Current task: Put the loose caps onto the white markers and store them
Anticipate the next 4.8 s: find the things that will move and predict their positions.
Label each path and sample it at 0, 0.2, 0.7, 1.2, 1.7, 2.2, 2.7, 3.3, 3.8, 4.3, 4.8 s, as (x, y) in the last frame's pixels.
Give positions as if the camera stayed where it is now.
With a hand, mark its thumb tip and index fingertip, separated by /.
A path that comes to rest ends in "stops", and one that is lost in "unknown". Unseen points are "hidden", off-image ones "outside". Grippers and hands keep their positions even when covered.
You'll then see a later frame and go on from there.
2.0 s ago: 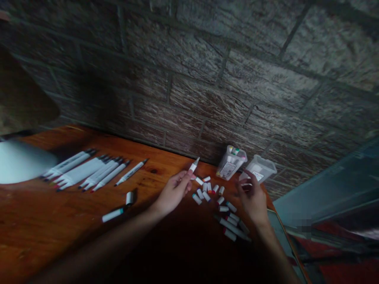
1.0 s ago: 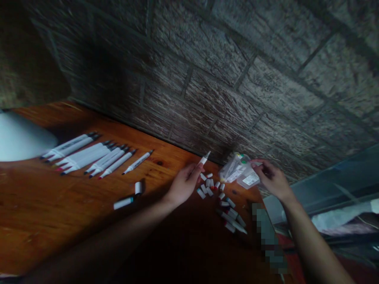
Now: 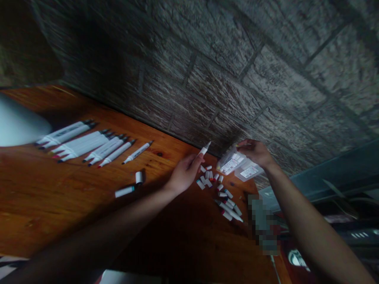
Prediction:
white dual-tip marker: (203, 151) (203, 151) (203, 151) (203, 153) (202, 151) (202, 152) (202, 152) (199, 157) (196, 155) (190, 147) (193, 150)
capped white marker: hidden hidden (259, 145) (261, 188) (241, 196) (239, 198) (241, 200) stops
clear plastic marker box: (230, 161) (230, 161) (230, 161) (230, 161) (230, 161) (230, 161) (232, 159) (231, 158) (220, 166) (216, 161) (223, 157)
left hand: (202, 155)/(204, 164) (202, 156)/(204, 164) (201, 155)/(203, 163) (204, 156)/(204, 164) (202, 154)/(203, 162) (203, 155)/(203, 163) (202, 155)/(203, 162) (216, 169)/(213, 159) (218, 172)/(211, 152) (212, 162)/(206, 145) (214, 164)/(207, 153)
right hand: (237, 150)/(238, 147) (237, 150)/(238, 148) (277, 139)/(276, 137) (273, 169)/(269, 170) (235, 172)/(236, 174) (233, 176)/(233, 177) (234, 157)/(238, 142) (246, 152)/(247, 140) unknown

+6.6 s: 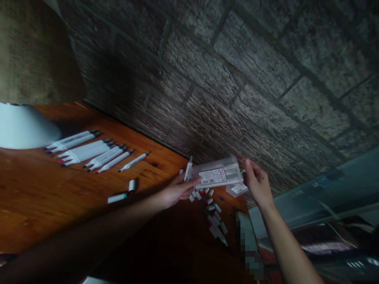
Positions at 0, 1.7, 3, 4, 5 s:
white dual-tip marker: (188, 170) (198, 185) (190, 172) (178, 195) (191, 179)
clear plastic marker box: (216, 173) (228, 174) stops
left hand: (201, 179)/(199, 181) (202, 174)/(202, 178) (194, 169)/(191, 166) (187, 192)/(178, 192) (191, 177)/(193, 176)
right hand: (243, 162)/(236, 161) (206, 191)/(195, 205) (210, 192)/(204, 191) (199, 210)/(197, 205) (214, 203)/(211, 204)

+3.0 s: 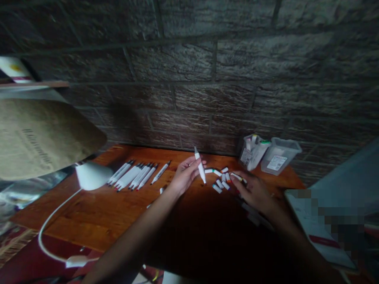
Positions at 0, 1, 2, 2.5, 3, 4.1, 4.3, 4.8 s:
white dual-tip marker: (200, 166) (204, 190) (207, 172) (209, 175) (228, 191) (262, 171) (263, 171) (251, 173)
white cap with teal end: (149, 206) (149, 206) (149, 206) (149, 206) (149, 206) (149, 206) (149, 206) (193, 182)
left hand: (201, 162)/(201, 160) (211, 185)/(204, 187) (206, 170)/(208, 168) (210, 174)/(211, 170) (228, 193)/(226, 190) (200, 185)/(198, 184) (164, 198)/(161, 193) (195, 185)/(198, 174)
right hand: (231, 179)/(227, 179) (227, 200)/(224, 195) (245, 189)/(242, 190) (240, 183)/(237, 184) (229, 181)/(228, 185) (266, 157)/(260, 161) (264, 157)/(258, 162) (257, 163)/(251, 163)

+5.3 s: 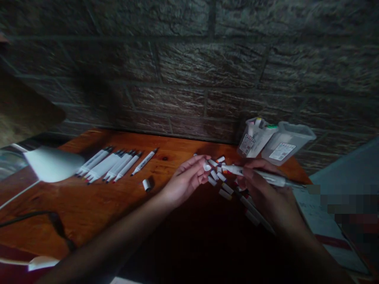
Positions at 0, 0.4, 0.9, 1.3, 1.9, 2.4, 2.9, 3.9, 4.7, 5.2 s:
white dual-tip marker: (264, 176) (249, 196) (259, 188) (260, 184) (279, 162) (251, 162) (252, 167) (243, 164) (261, 154) (259, 160)
white cap with teal end: (206, 166) (207, 167) (201, 161) (202, 163) (217, 187) (218, 188) (214, 187) stops
left hand: (206, 163)/(210, 158) (209, 168)/(212, 157) (200, 160)/(202, 151) (201, 161)/(204, 152) (217, 191)/(220, 188) (218, 190)/(220, 185) (215, 179)/(216, 174) (218, 186)/(220, 179) (217, 182)/(219, 174) (218, 187)/(215, 177)
right hand: (242, 169)/(242, 166) (226, 184)/(220, 178) (234, 176)/(230, 172) (236, 174)/(237, 170) (275, 146)/(268, 158) (242, 166)/(247, 174) (237, 161)/(236, 167) (233, 157)/(230, 167) (255, 150)/(253, 152) (255, 150)/(259, 171)

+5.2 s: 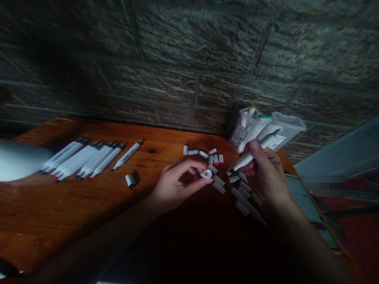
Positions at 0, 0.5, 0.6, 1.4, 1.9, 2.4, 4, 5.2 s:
white dual-tip marker: (253, 152) (247, 153) (246, 153) (250, 157) (242, 164) (272, 153) (226, 174) (207, 152)
white marker cap: (206, 174) (203, 172) (204, 172) (203, 164) (204, 169) (207, 168) (202, 179) (190, 163)
left hand: (209, 181)/(206, 171) (211, 181)/(204, 173) (211, 180)/(205, 173) (205, 173)/(213, 166) (207, 177)/(215, 170) (208, 177)/(216, 171) (206, 182)/(211, 175) (198, 165)/(200, 157)
right hand: (251, 142)/(252, 164) (242, 146)/(244, 157) (241, 148)/(242, 157) (230, 157)/(229, 158) (219, 163)/(221, 172) (250, 144)/(250, 146) (220, 158)/(218, 179) (232, 164)/(227, 155)

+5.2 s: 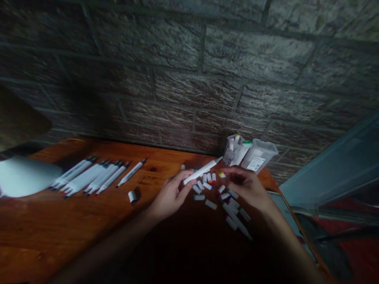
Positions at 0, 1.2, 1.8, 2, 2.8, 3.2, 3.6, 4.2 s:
white dual-tip marker: (201, 170) (186, 154) (190, 160) (189, 158) (187, 170) (189, 174) (199, 187) (193, 176)
white marker cap: (188, 180) hidden hidden hidden (170, 161) (173, 162) (182, 173) (176, 165)
white cap with yellow end: (222, 174) (213, 192) stops
left hand: (194, 181)/(196, 175) (182, 163)/(183, 170) (185, 167)/(186, 168) (184, 165)/(184, 165) (180, 162)/(178, 171) (182, 162)/(180, 173) (191, 173)/(192, 184) (185, 167)/(185, 174)
right hand: (221, 181)/(218, 173) (230, 179)/(226, 179) (225, 191)/(222, 190) (225, 187)/(223, 187) (226, 184)/(224, 185) (223, 189)/(222, 191) (222, 190)/(222, 192) (226, 186)/(224, 187)

